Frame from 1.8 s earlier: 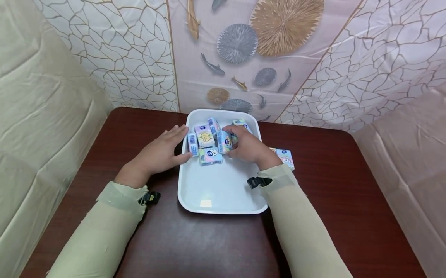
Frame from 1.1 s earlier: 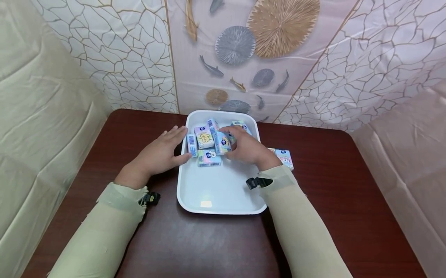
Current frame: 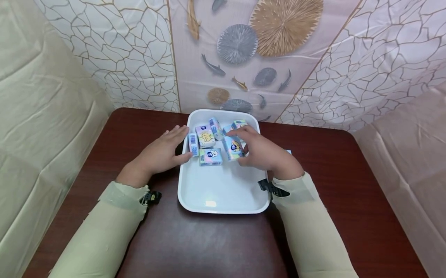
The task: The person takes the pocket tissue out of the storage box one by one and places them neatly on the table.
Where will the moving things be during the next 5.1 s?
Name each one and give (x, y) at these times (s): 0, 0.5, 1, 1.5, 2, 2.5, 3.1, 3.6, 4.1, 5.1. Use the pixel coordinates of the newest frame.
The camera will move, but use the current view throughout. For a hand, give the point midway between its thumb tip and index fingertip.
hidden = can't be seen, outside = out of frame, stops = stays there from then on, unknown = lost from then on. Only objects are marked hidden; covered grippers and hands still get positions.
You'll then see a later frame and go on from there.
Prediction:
blue pocket tissue pack: (233, 147) (243, 151) (262, 153) (274, 153) (281, 154) (287, 153) (297, 153) (301, 155) (301, 158) (299, 159)
right hand: (236, 148) (246, 152) (264, 153) (278, 152) (283, 153) (289, 152) (299, 152) (304, 154) (304, 156) (301, 158)

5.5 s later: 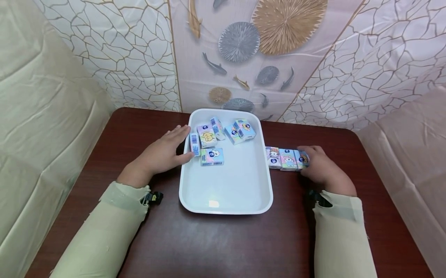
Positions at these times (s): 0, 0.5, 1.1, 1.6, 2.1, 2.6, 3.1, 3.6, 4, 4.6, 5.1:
right hand: (304, 157) (302, 157) (301, 156) (301, 151) (290, 150) (278, 153) (267, 157) (259, 158) (252, 156) (239, 152) (229, 144)

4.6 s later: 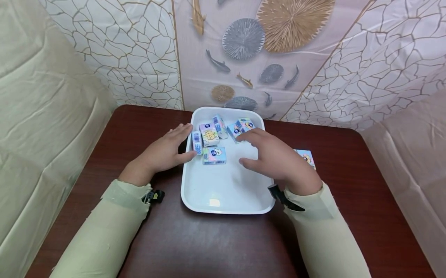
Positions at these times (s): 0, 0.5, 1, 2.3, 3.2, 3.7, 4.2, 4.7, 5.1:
purple and yellow pocket tissue pack: (209, 134) (209, 134) (209, 134) (209, 134) (212, 134) (214, 135) (219, 133) (231, 136) (246, 148)
right hand: (242, 151) (231, 143) (223, 138) (215, 133) (216, 135) (219, 135) (223, 133) (237, 137) (251, 146)

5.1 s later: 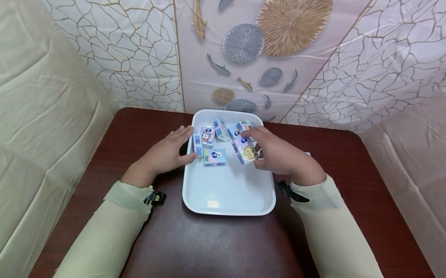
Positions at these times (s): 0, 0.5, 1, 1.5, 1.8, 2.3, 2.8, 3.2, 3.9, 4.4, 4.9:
purple and yellow pocket tissue pack: (246, 150) (263, 156) (282, 159) (304, 158) (315, 158) (323, 162) (320, 161) stops
right hand: (251, 148) (269, 155) (289, 157) (309, 157) (319, 157) (328, 160) (325, 161) (324, 161) (319, 160) (306, 153) (289, 157)

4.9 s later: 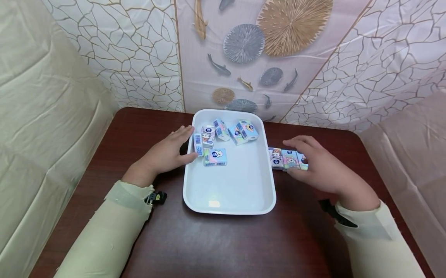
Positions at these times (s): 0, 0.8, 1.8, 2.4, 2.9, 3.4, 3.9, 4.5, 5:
blue and green pocket tissue pack: (215, 157) (215, 157) (215, 157) (215, 157) (213, 155) (212, 154) (212, 158) (216, 164) (218, 166)
right hand: (289, 156) (265, 156) (229, 149) (218, 149) (217, 153) (214, 152) (216, 156) (218, 164) (221, 164)

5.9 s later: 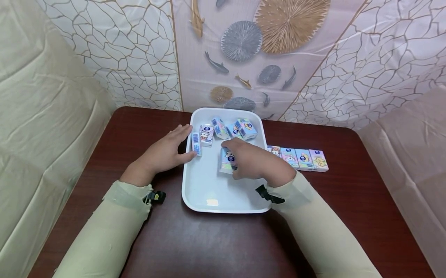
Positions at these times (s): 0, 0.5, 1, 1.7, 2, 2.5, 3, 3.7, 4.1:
blue and green pocket tissue pack: (228, 160) (249, 157) (275, 154) (298, 154) (311, 154) (325, 154) (331, 156) stops
right hand: (232, 159) (251, 157) (277, 152) (301, 152) (312, 151) (327, 151) (333, 154) stops

